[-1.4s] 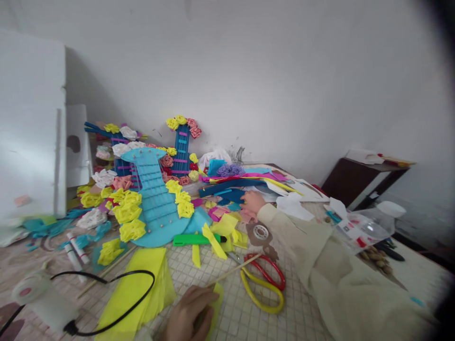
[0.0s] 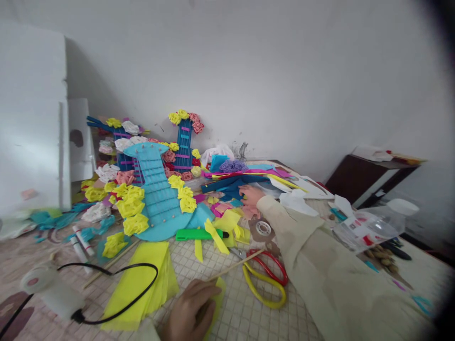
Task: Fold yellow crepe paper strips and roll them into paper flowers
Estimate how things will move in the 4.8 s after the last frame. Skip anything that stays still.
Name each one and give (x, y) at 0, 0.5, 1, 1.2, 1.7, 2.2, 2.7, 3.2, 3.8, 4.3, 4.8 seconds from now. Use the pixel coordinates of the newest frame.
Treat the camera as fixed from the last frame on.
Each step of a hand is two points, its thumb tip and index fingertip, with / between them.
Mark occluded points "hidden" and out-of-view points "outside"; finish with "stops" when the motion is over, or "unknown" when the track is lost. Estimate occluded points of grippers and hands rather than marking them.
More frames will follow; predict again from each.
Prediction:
folded yellow crepe paper piece: (218, 297) (219, 300) (217, 301) (217, 301) (207, 283) (202, 283) (201, 274) (187, 265) stops
narrow yellow crepe paper strip: hidden hidden (247, 222) (252, 227) (221, 249) (214, 266) (213, 271) (213, 279) (219, 288) (221, 286) (220, 291)
left hand: (212, 303)/(224, 295) (212, 303)/(224, 294) (212, 304)/(223, 296) (212, 305)/(222, 295) (209, 299)/(218, 292) (202, 285)/(199, 260) (196, 283)/(196, 260) (204, 287)/(206, 283) (211, 297)/(218, 299) (218, 305)/(225, 307) (216, 305)/(219, 315)
right hand: (241, 199)/(240, 194) (244, 197)/(246, 192) (251, 228)/(255, 233) (255, 234)/(260, 238) (226, 264)/(228, 264) (216, 278)/(219, 281) (215, 283)/(218, 286) (214, 295)/(217, 299) (217, 289)/(218, 296) (218, 286)/(218, 295) (219, 280)/(221, 291)

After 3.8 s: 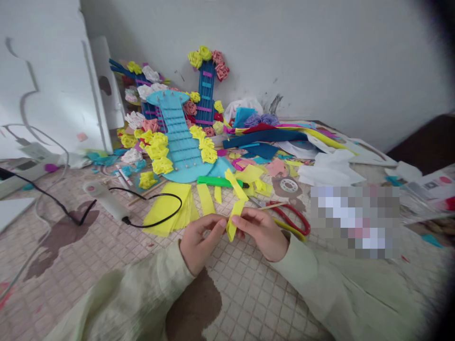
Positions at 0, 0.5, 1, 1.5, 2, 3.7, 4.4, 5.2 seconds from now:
narrow yellow crepe paper strip: (235, 219) (236, 218) (236, 222) (232, 221) (239, 210) hidden hidden hidden
left hand: (227, 224)/(233, 227) (233, 230)/(239, 235) (231, 231)/(233, 239) (234, 230)/(231, 249) (230, 228)/(226, 250) (238, 247)/(232, 264) (238, 248)/(232, 266) (233, 234)/(240, 225)
right hand: (233, 218)/(233, 225) (234, 216)/(233, 224) (235, 213)/(236, 223) (232, 218)/(234, 228) (247, 195)/(245, 205) (293, 161)/(292, 158) (254, 188)/(249, 182) (261, 190)/(256, 193)

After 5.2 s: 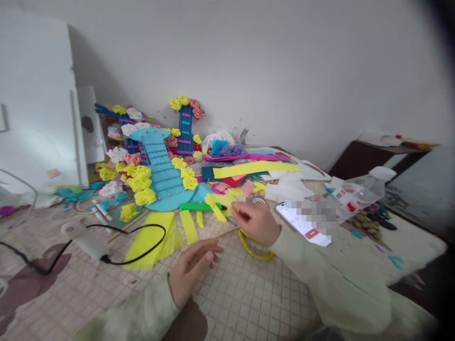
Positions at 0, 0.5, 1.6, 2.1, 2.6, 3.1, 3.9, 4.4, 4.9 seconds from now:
folded yellow crepe paper piece: (189, 227) (189, 227) (189, 227) (189, 227) (189, 227) (189, 227) (188, 223) (196, 231) (200, 239)
yellow crepe paper rectangle: (229, 202) (201, 237) (206, 267) (195, 244) (201, 244) (202, 222) (218, 246) (221, 251) (221, 251)
yellow crepe paper scrap: (215, 208) (215, 208) (207, 211) (252, 189) (260, 192) stops
left hand: (213, 253)/(219, 245) (205, 241)/(209, 242) (213, 261)/(200, 276) (197, 235)/(192, 239) (196, 232)/(192, 238) (168, 218)/(172, 218) (190, 240)/(192, 242) (197, 245)/(200, 247) (195, 245)/(199, 234)
right hand: (234, 212)/(231, 214) (208, 235)/(209, 231) (210, 211)/(212, 207) (249, 185)/(250, 184) (203, 248)/(208, 247) (209, 227)/(212, 229) (222, 243)/(233, 251) (246, 199)/(245, 202) (246, 210)/(245, 213)

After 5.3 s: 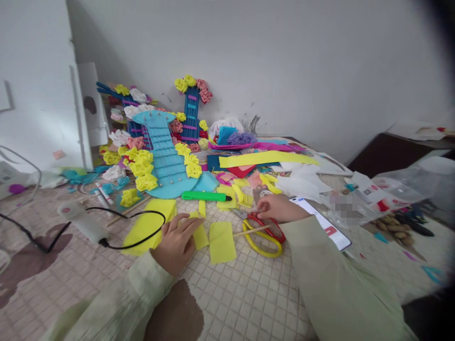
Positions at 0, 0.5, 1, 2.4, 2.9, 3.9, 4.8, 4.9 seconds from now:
folded yellow crepe paper piece: (199, 234) (201, 239) (202, 240) (196, 247) (205, 252) (198, 258) (199, 261) (192, 259)
red and yellow scissors: (259, 231) (269, 235) (272, 232) stops
left hand: (189, 239)/(204, 222) (193, 239)/(205, 226) (193, 240)/(204, 225) (203, 230)/(203, 246) (202, 231)/(207, 237) (207, 238)/(208, 252) (206, 236)/(209, 242) (206, 236)/(208, 240)
right hand: (260, 217)/(260, 213) (279, 224)/(273, 223) (248, 209)/(251, 210) (207, 228)/(213, 231) (212, 230)/(212, 228) (208, 229)/(210, 228) (210, 236)/(205, 239) (211, 234)/(205, 239)

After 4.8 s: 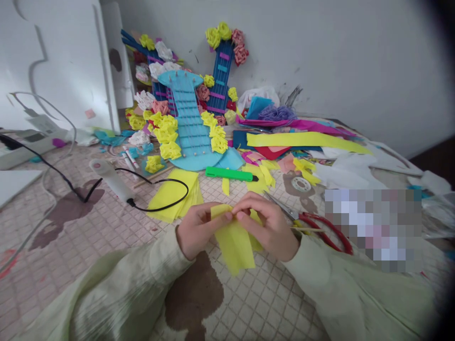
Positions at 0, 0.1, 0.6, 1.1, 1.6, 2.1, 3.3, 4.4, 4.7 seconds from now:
folded yellow crepe paper piece: (233, 242) (224, 237) (223, 238) (226, 243) (225, 243) (223, 244) (222, 239) (230, 243) (236, 244)
thin toothpick: (233, 209) (233, 209) (232, 203) (230, 207) (230, 206) (230, 208) hidden (218, 206) (231, 210)
left hand: (235, 214)/(236, 220) (234, 214)/(235, 219) (235, 219)/(231, 202) (236, 224)/(232, 201) (237, 223)/(233, 205) (235, 222)/(231, 207) (233, 218)/(226, 206) (229, 211)/(222, 208) (229, 214)/(232, 214)
right hand: (240, 215)/(233, 217) (241, 213)/(234, 217) (237, 209)/(233, 208) (232, 214)/(231, 213) (232, 211)/(230, 217) (232, 213)/(230, 216) (231, 220)/(228, 224) (234, 215)/(235, 220) (236, 213)/(236, 218)

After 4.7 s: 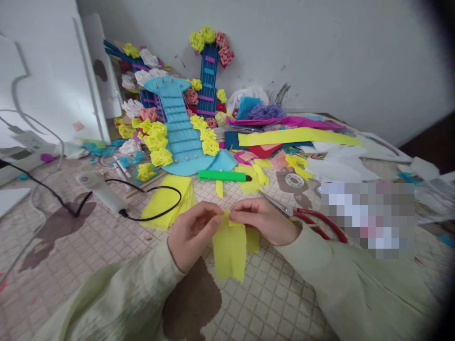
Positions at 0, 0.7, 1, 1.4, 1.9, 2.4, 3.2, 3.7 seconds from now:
folded yellow crepe paper piece: (230, 247) (228, 250) (223, 251) (225, 252) (225, 251) (225, 251) (231, 241) (226, 228)
thin toothpick: (223, 213) (219, 212) (220, 214) (219, 214) (219, 215) (219, 214) (223, 209) (229, 199)
left hand: (220, 217)/(224, 218) (227, 221)/(223, 211) (226, 221)/(222, 212) (228, 223)/(223, 213) (228, 225)/(223, 214) (228, 224)/(223, 213) (222, 218)/(218, 209) (228, 227)/(227, 229)
right hand: (228, 216)/(229, 221) (226, 217)/(226, 223) (224, 220)/(225, 223) (225, 219)/(225, 223) (226, 217)/(224, 223) (225, 218)/(224, 222) (230, 210)/(230, 214) (230, 209)/(229, 199)

